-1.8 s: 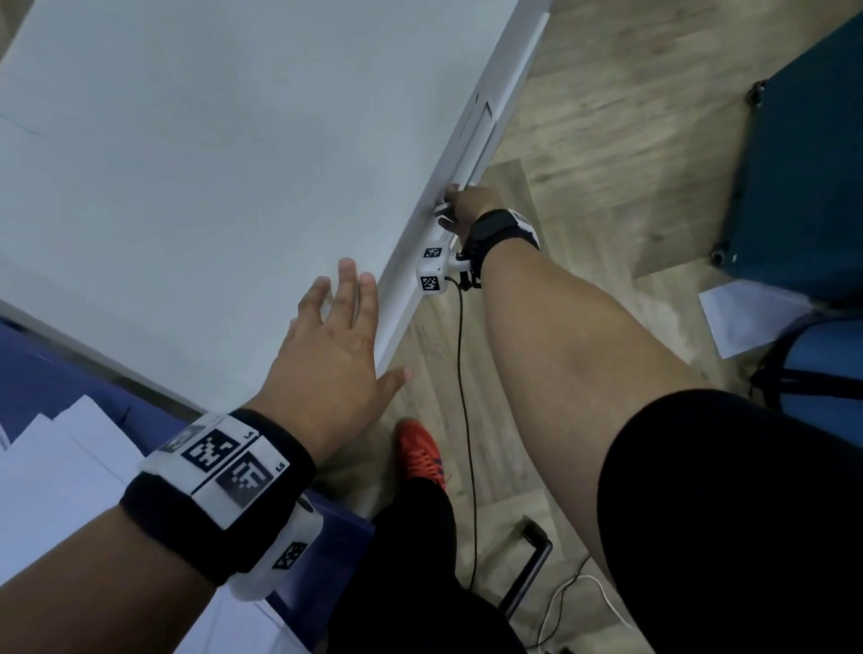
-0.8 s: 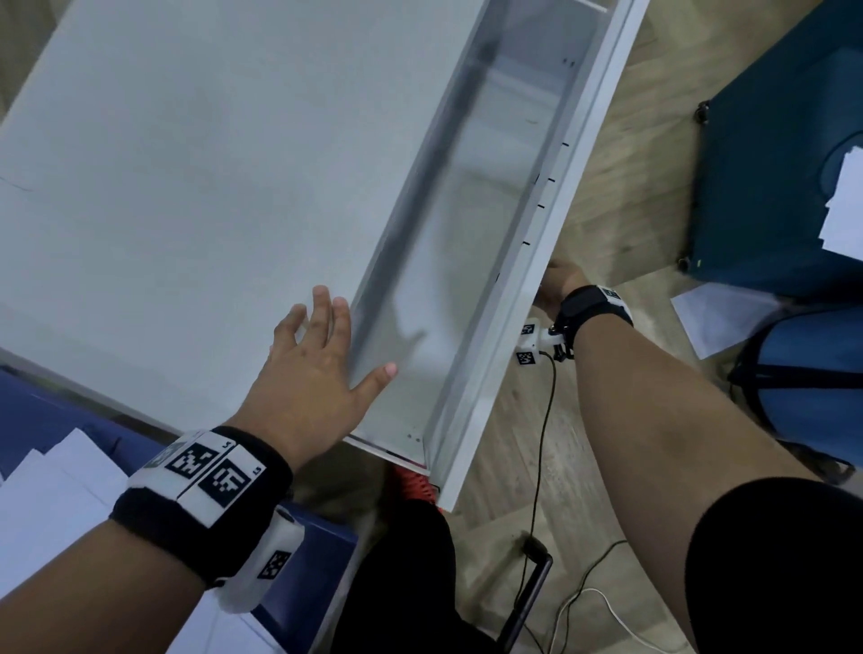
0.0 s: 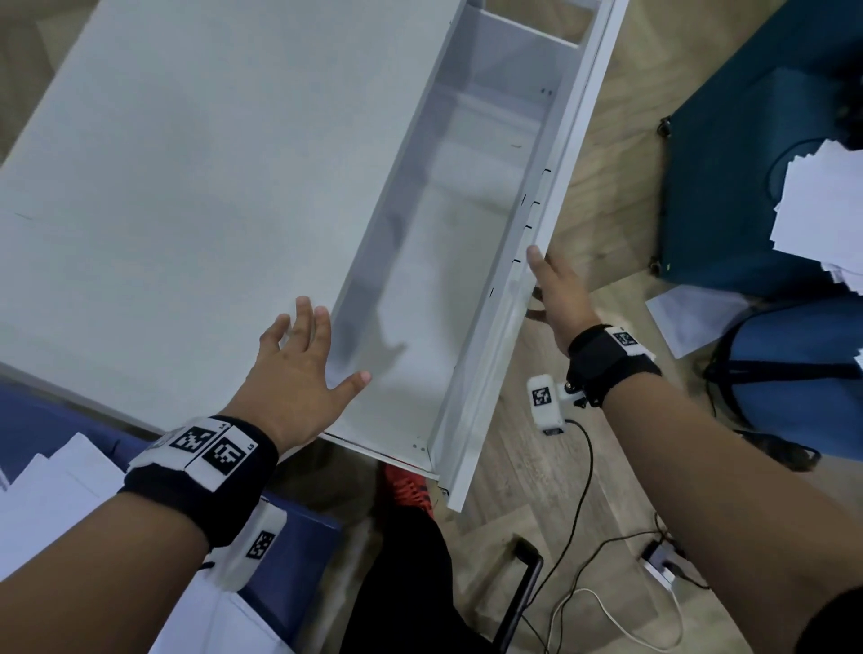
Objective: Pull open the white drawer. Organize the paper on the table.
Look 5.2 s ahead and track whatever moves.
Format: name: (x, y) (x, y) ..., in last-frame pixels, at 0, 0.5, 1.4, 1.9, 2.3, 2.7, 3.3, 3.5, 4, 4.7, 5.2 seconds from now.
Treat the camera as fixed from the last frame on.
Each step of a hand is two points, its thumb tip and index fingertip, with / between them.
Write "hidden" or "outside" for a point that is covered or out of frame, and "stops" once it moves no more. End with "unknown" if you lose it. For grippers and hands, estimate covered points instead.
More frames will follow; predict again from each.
left hand: (364, 368)/(317, 307) (350, 362)/(313, 307) outside outside outside outside outside outside outside outside outside
right hand: (532, 247)/(524, 248) (513, 280)/(544, 255) (99, 633)/(189, 503) (123, 633)/(181, 578) (115, 644)/(175, 583) outside/(153, 614) outside outside outside outside outside

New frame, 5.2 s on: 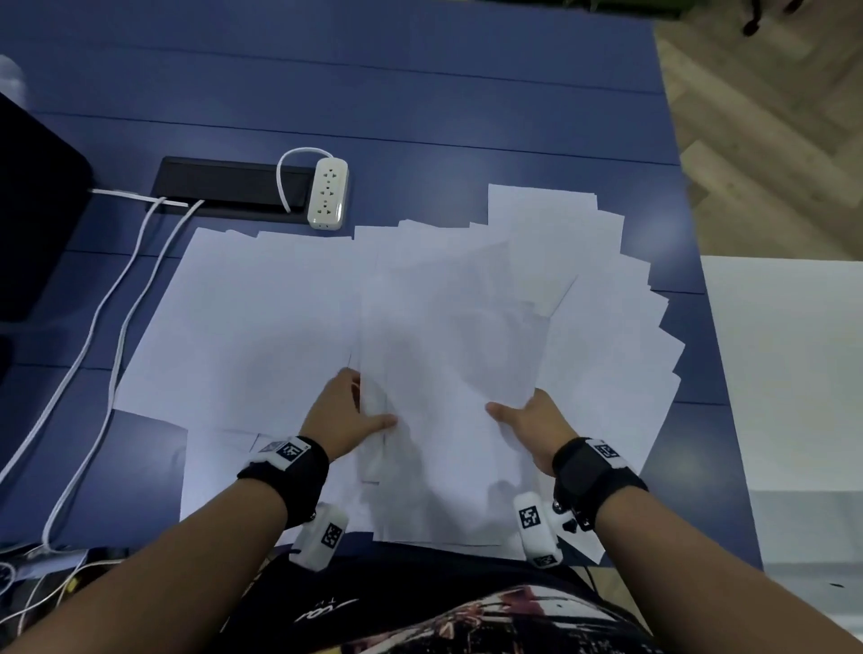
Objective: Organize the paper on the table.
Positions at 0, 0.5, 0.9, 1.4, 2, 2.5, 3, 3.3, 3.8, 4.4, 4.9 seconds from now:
stack of white paper sheets: (448, 391) (435, 313) (425, 305) (431, 311) (434, 295) (436, 287) (396, 276) (397, 285) (424, 296) (440, 287) (401, 288)
fanned bunch of white paper sheets: (600, 344) (600, 344) (600, 344) (600, 344) (600, 344) (600, 344) (600, 344) (600, 344) (600, 344) (600, 344) (591, 367)
left hand: (399, 420)/(369, 390) (388, 366)/(385, 340) (377, 345)/(365, 323) (389, 322)/(359, 274) (363, 239)/(352, 237) (382, 305)/(375, 295) (342, 314)/(345, 303) (362, 292)/(324, 249) (335, 201)/(325, 210) (396, 307)/(396, 293) (359, 275)/(360, 264)
right hand: (487, 406)/(489, 388) (503, 365)/(502, 339) (503, 349)/(504, 340) (484, 355)/(497, 326) (470, 346)/(484, 309) (466, 319)/(482, 293) (439, 316)/(449, 301) (436, 329)/(456, 292) (465, 342)/(479, 319) (492, 306)/(488, 292) (606, 411)/(658, 440)

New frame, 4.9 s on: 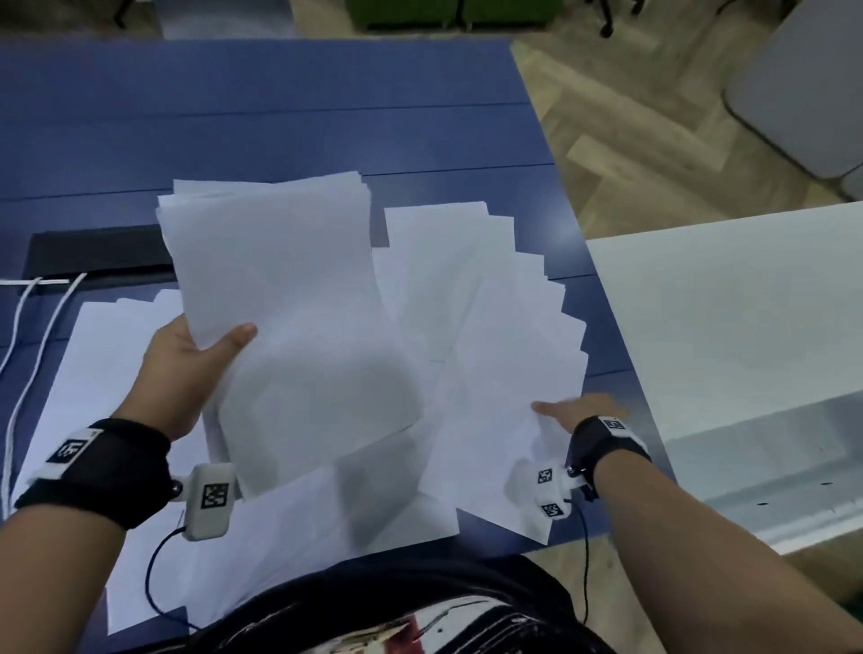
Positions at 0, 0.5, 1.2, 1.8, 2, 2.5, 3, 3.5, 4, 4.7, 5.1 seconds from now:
stack of white paper sheets: (290, 330) (258, 335) (272, 341) (272, 351) (271, 356) (281, 380) (294, 412) (293, 415) (293, 413) (263, 359) (351, 375)
fanned bunch of white paper sheets: (499, 364) (487, 362) (474, 322) (461, 311) (457, 313) (438, 319) (429, 319) (425, 316) (460, 284) (418, 329) hidden
left hand: (248, 325)/(249, 313) (217, 336)/(217, 320) (228, 341)/(227, 330) (225, 349)/(225, 338) (225, 354)/(225, 342) (230, 379)/(228, 368) (245, 413)/(241, 405) (248, 414)/(246, 407) (249, 412)/(247, 402) (283, 343)/(290, 332) (285, 376)/(290, 373)
right hand: (529, 399)/(582, 415) (530, 398)/(553, 397) (495, 320)/(554, 317) (490, 312)/(510, 304) (484, 318)/(499, 310) (463, 317)/(495, 313) (454, 309)/(479, 306) (445, 322)/(468, 327) (499, 319)/(503, 301) (478, 333)/(468, 317) (444, 360)/(431, 347)

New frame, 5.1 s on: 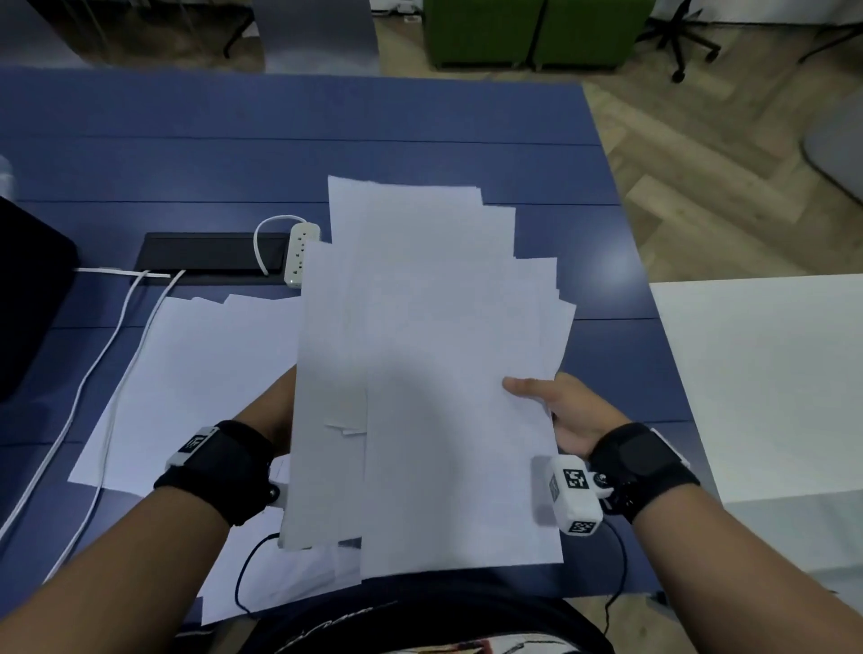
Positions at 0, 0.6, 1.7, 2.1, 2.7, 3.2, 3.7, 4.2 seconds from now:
stack of white paper sheets: (418, 391) (428, 382) (395, 320) (384, 258) (406, 284) (407, 299) (413, 337) (420, 340)
left hand: (361, 385)/(366, 382) (363, 376)/(372, 357) (331, 347)/(338, 320) (329, 357)/(339, 316) (345, 347)/(351, 334) (353, 343)/(346, 324) (348, 348)/(341, 340) (345, 344)/(341, 324)
right hand: (507, 387)/(493, 373) (496, 363)/(477, 363) (494, 382)/(476, 354) (505, 355)/(487, 332) (473, 357)/(472, 337) (480, 353)/(479, 357) (487, 371)/(488, 360) (488, 362)/(493, 350)

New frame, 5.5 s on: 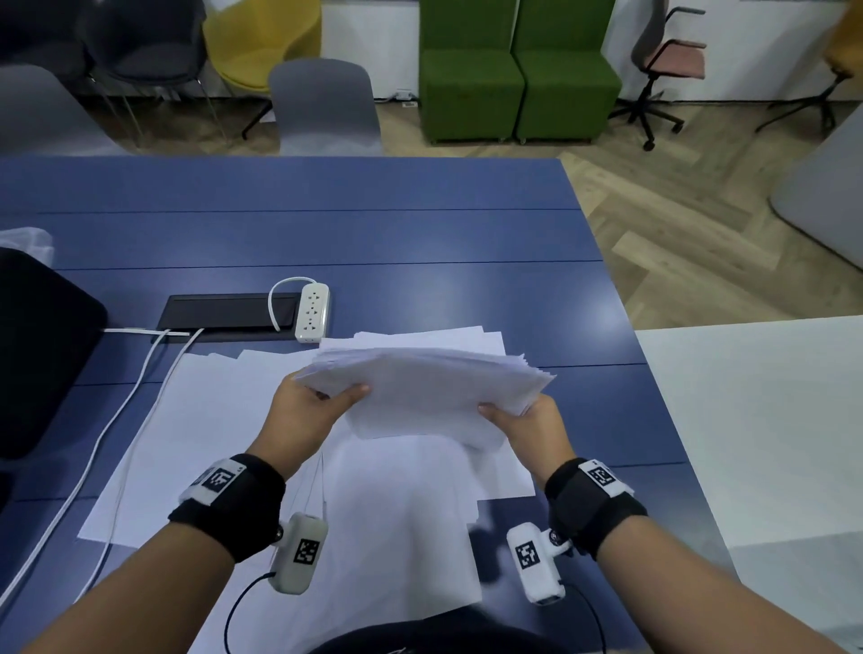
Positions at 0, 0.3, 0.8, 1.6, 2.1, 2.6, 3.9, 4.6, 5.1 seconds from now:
stack of white paper sheets: (422, 391) (423, 378) (435, 384) (424, 370) (435, 375) (413, 400) (414, 399) (429, 411) (430, 409)
left hand: (365, 387)/(359, 364) (360, 376)/(350, 347) (450, 385)/(408, 292) (514, 418)/(530, 334) (444, 386)/(449, 349) (402, 358)/(365, 355) (357, 407)/(318, 382) (340, 356)/(316, 350) (390, 402)/(357, 366)
right hand: (484, 408)/(485, 394) (487, 388)/(489, 372) (479, 404)/(482, 390) (495, 413)/(500, 410) (469, 404)/(474, 396) (499, 419)/(511, 414) (494, 420)/(500, 431) (500, 433)/(505, 424) (496, 444)/(512, 444)

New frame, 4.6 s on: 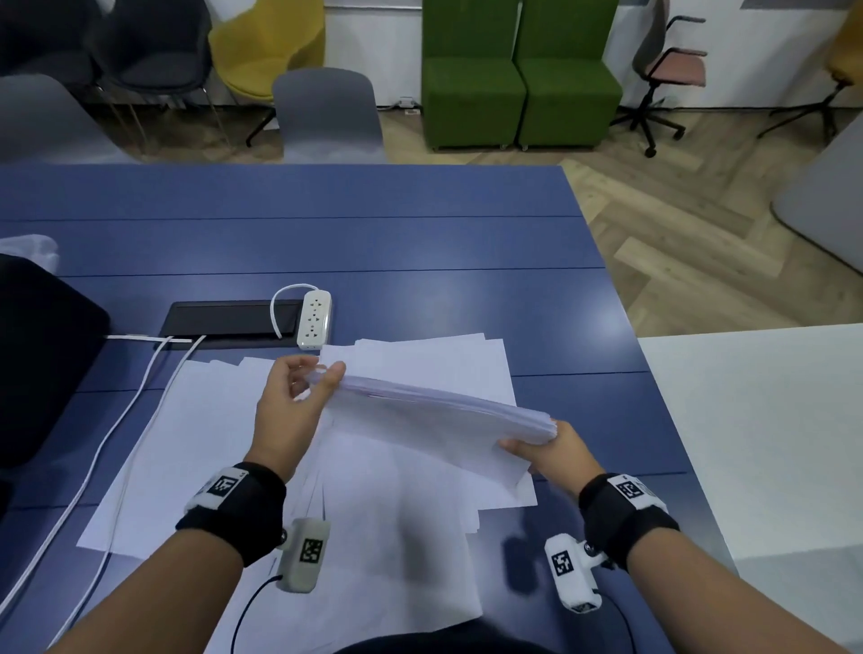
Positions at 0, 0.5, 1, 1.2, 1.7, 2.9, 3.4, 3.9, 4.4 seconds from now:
stack of white paper sheets: (431, 421) (432, 418) (444, 403) (436, 399) (439, 426) (430, 357) (414, 393) (413, 391) (407, 385)
left hand: (342, 365)/(318, 359) (391, 411)/(359, 374) (468, 456)/(458, 377) (472, 468)/(489, 384) (441, 435)/(453, 410) (379, 369)/(382, 344) (360, 346)/(339, 338) (331, 318)/(338, 316) (347, 319)/(359, 319)
right hand: (502, 443)/(507, 433) (499, 454)/(515, 454) (505, 457)/(510, 453) (504, 462)/(513, 473) (505, 464)/(509, 465) (481, 383)/(472, 386) (459, 423)/(463, 411) (451, 412)/(448, 384) (439, 411)/(455, 427)

